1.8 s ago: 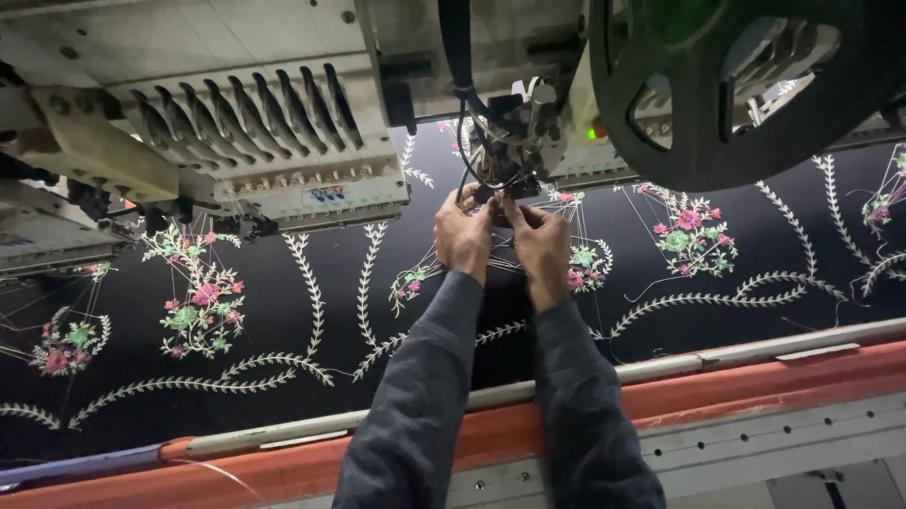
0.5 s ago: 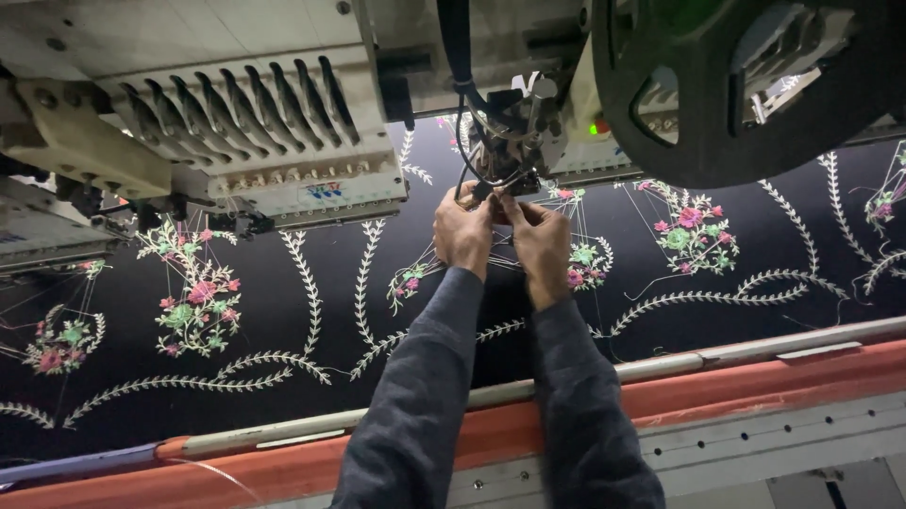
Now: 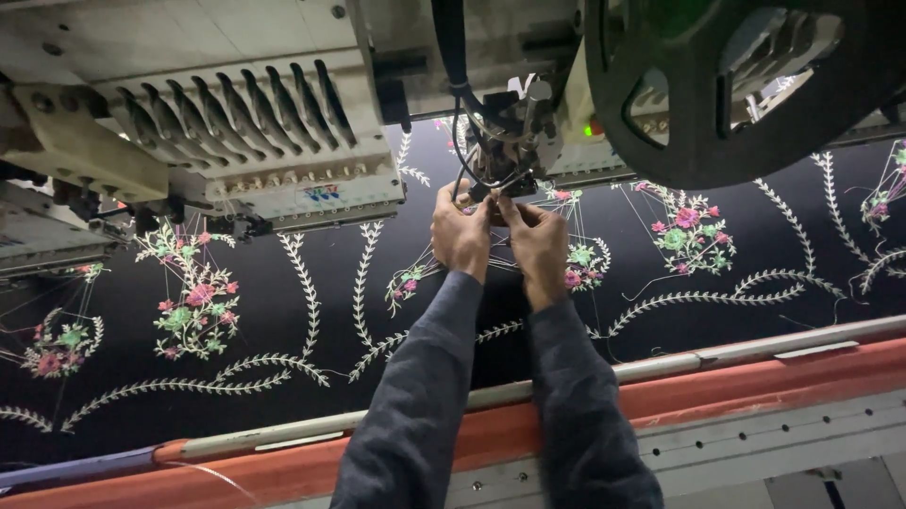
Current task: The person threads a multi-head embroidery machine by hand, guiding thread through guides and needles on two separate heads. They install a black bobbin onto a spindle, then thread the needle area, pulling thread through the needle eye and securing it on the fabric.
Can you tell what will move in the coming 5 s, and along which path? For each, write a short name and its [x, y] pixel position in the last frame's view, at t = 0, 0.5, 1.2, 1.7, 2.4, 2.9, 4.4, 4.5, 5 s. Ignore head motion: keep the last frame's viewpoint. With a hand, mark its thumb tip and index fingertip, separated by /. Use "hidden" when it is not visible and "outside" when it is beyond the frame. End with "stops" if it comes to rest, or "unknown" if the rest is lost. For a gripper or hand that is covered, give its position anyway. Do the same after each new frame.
left hand: [496, 194]/[466, 184] [495, 194]/[477, 185] [493, 195]/[475, 185] [495, 192]/[474, 182] [509, 216]/[502, 194] [514, 219]/[505, 191] [511, 223]/[513, 186] stops
right hand: [497, 196]/[493, 206] [499, 195]/[494, 204] [524, 195]/[522, 196] [516, 201]/[516, 188] [528, 208]/[524, 186] [519, 210]/[515, 186] [538, 212]/[536, 185] [538, 212]/[535, 184] [525, 212]/[520, 187]

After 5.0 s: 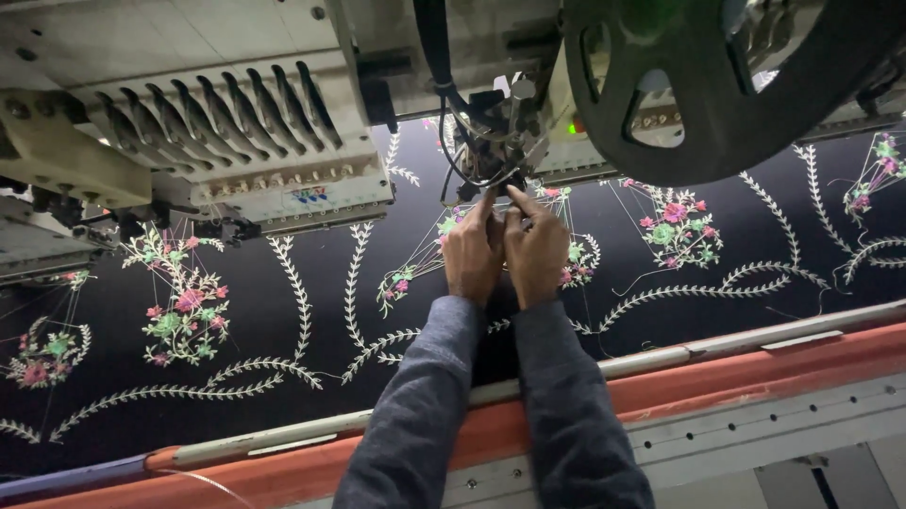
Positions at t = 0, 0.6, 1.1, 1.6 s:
right hand: [514, 210]/[508, 185] [515, 209]/[510, 183] [526, 212]/[526, 184] [553, 202]/[564, 206]

